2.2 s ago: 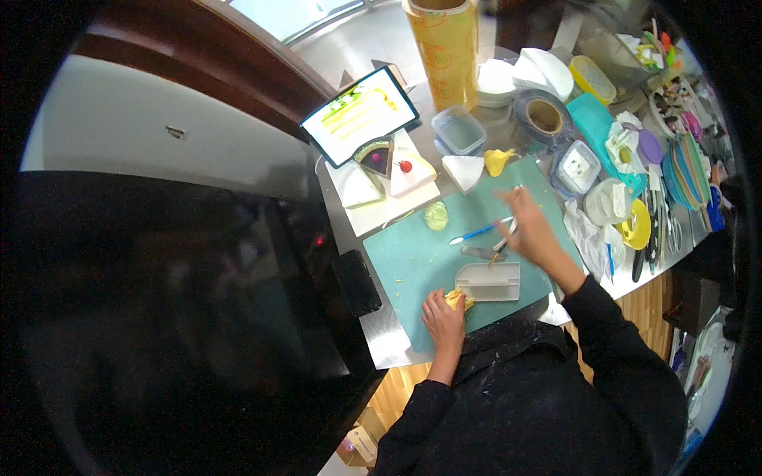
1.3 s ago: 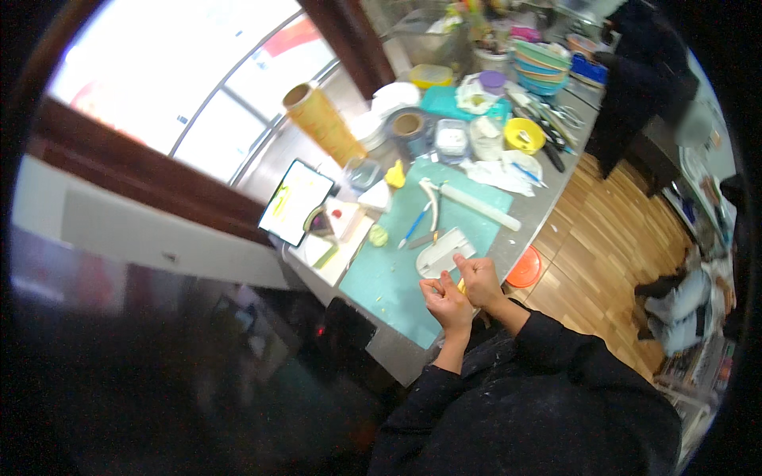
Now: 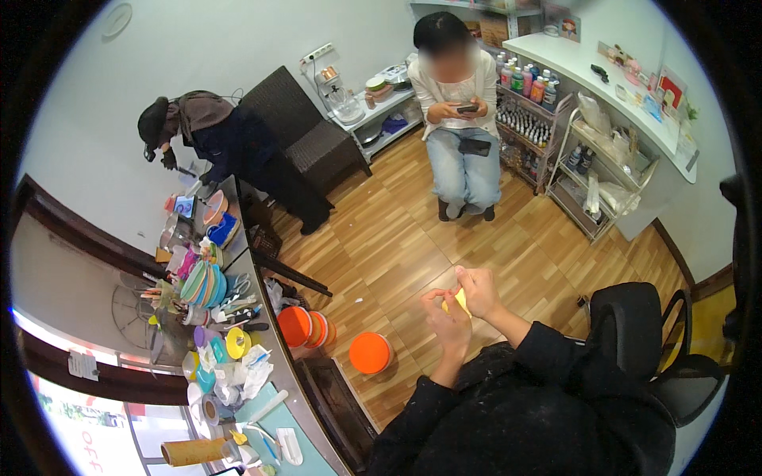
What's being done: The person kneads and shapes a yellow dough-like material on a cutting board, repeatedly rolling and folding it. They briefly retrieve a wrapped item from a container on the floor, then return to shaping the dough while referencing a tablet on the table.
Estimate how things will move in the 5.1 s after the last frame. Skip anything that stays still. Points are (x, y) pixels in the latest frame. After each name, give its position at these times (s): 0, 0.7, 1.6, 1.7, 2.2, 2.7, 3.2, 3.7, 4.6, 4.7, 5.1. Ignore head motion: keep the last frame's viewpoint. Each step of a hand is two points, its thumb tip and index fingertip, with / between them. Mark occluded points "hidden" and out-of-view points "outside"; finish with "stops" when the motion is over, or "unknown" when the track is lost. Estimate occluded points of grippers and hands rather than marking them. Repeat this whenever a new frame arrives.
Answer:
large lump of yellow dough: (457, 301) (443, 296) (375, 399) (391, 396) (398, 376) (407, 399) (419, 390) (421, 390) (406, 409) (401, 409) (390, 370)
orange bucket lid: (370, 352) (370, 352) (370, 352) (370, 352) (371, 353) (394, 376) (414, 371) (415, 372) (390, 382) (385, 383) (376, 350)
brown dough wrapped in clear plastic: hidden hidden hidden hidden hidden hidden hidden hidden (372, 348) (366, 350) (352, 331)
white plastic bag: hidden hidden hidden hidden hidden (368, 353) (376, 348) (375, 350) (387, 364) (387, 364) hidden
left hand: (450, 292)/(442, 293) (444, 296)/(433, 293) (370, 396)/(382, 394) (375, 396)/(387, 393) (385, 371)/(389, 378) (400, 391)/(394, 388) (414, 380)/(411, 382) (416, 381)/(412, 381) (397, 401)/(395, 401) (391, 399)/(389, 399) (375, 365)/(380, 373)
right hand: (457, 269)/(457, 289) (464, 283)/(460, 267) (388, 399)/(374, 394) (387, 383)/(378, 379) (377, 336)/(375, 331) (407, 365)/(400, 367) (369, 337)/(370, 337) (371, 348)/(372, 348) (376, 355)/(371, 339) (372, 356)/(365, 341) (353, 333)/(346, 326)

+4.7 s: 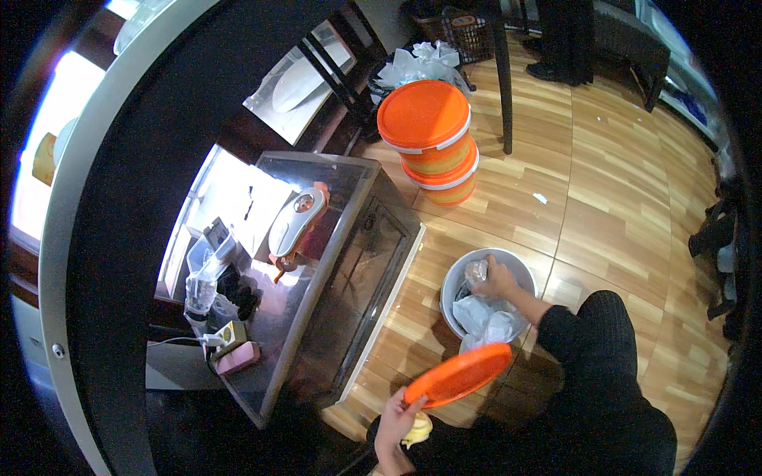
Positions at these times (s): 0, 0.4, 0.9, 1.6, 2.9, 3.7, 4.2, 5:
large lump of yellow dough: (417, 428) (475, 339) (471, 438) (117, 466) stops
orange bucket lid: (458, 375) (496, 292) (503, 276) stops
brown dough wrapped in clear plastic: (477, 271) (526, 223) (584, 249) hidden (68, 252) hidden hidden (532, 473)
left hand: (426, 395)/(424, 388) (466, 308)/(455, 323) (449, 393)/(462, 402) unknown
right hand: (477, 290)/(489, 257) (529, 228)/(521, 202) (623, 218)/(554, 233) unknown

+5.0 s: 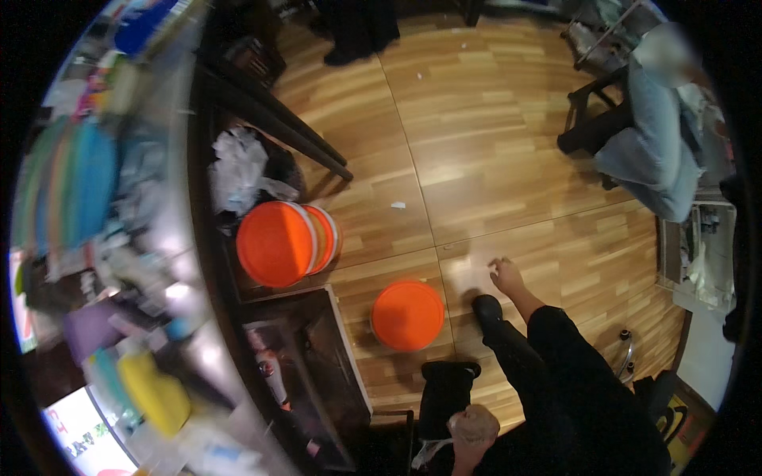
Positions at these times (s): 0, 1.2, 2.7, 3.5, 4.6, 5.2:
brown dough wrapped in clear plastic: (474, 426) (457, 399) outside (218, 475) outside outside
left hand: (489, 428)/(479, 422) (461, 393)/(456, 388) outside outside/(222, 456) outside outside
right hand: (491, 278)/(490, 269) (457, 257)/(456, 259) unknown

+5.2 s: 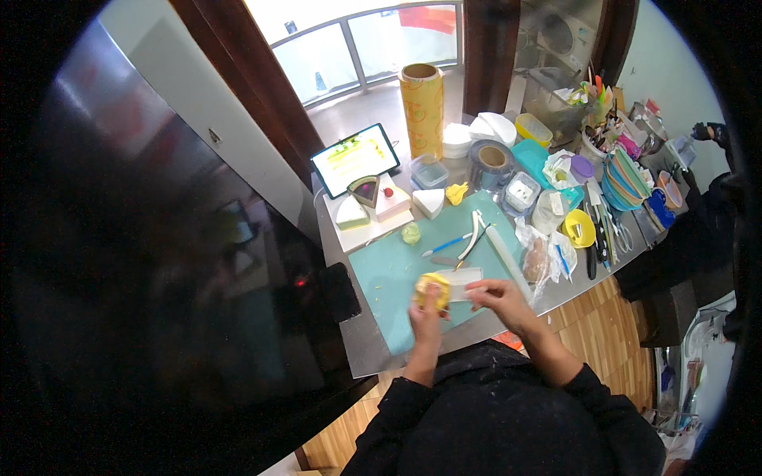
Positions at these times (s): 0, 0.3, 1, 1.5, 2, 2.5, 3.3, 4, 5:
large lump of yellow dough: (432, 290) (467, 281) (520, 278) (574, 299) (599, 316) (604, 364) (600, 369) (610, 356) (624, 362)
left hand: (431, 286)/(434, 288) (469, 283)/(467, 276) (512, 282)/(511, 280) (583, 298)/(576, 296) (597, 308)/(587, 304) (611, 366)/(605, 359) (612, 367)/(604, 366) (611, 358)/(602, 355) (627, 365)/(612, 362)
right hand: (478, 288)/(472, 285) (509, 235)/(507, 240) (553, 250)/(540, 249) (598, 283)/(579, 292) (615, 328)/(621, 320) (635, 348)/(615, 356) (626, 353)/(611, 364) (634, 356)/(629, 353) (653, 370)/(643, 356)

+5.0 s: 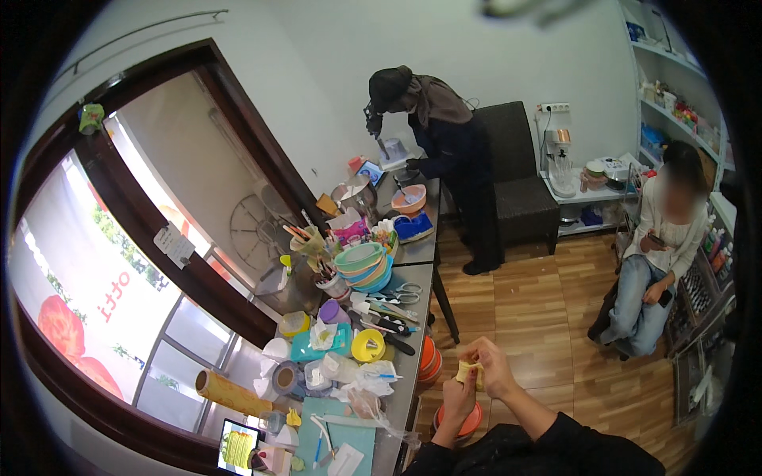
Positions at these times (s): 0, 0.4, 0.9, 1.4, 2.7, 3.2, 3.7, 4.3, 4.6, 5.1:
large lump of yellow dough: (468, 372) (489, 383) (476, 358) (482, 371) (484, 395) (464, 385) (487, 384) (469, 379) (446, 387) (358, 445)
left hand: (475, 368)/(472, 377) (495, 385)/(480, 396) (464, 363)/(452, 359) (481, 364)/(484, 375) (481, 402)/(479, 409) (461, 380)/(465, 386) (478, 398)/(481, 412) (476, 381)/(471, 384) (433, 399)/(432, 395) (361, 447)/(347, 438)
right hand: (478, 354)/(469, 352) (490, 344)/(488, 367) (493, 328)/(480, 331) (482, 338)/(480, 355) (491, 346)/(479, 367) (470, 356)/(465, 350) (503, 331)/(488, 345) (457, 341)/(469, 361) (457, 335)/(450, 359) (346, 431)/(341, 420)

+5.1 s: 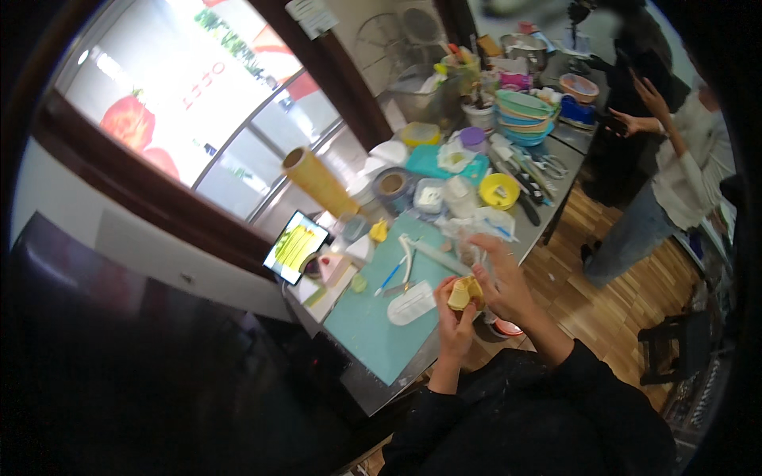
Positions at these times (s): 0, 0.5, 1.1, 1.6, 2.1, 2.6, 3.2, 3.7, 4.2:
large lump of yellow dough: (464, 293) (409, 322) (364, 328) (392, 320) (327, 302) (334, 283) (368, 289) (371, 289) (415, 291)
left hand: (469, 297)/(455, 279) (405, 319)/(406, 328) (340, 326)/(362, 323) (368, 326)/(385, 329) (318, 305)/(327, 305) (321, 306)/(318, 318) (370, 289)/(373, 294) (369, 299)/(383, 302) (409, 287)/(416, 302)
right hand: (474, 270)/(472, 254) (410, 297)/(414, 315) (370, 316)/(369, 305) (384, 265)/(386, 276) (326, 305)/(336, 297) (337, 269)/(344, 292) (353, 268)/(364, 282) (380, 273)/(373, 265) (403, 265)/(415, 282)

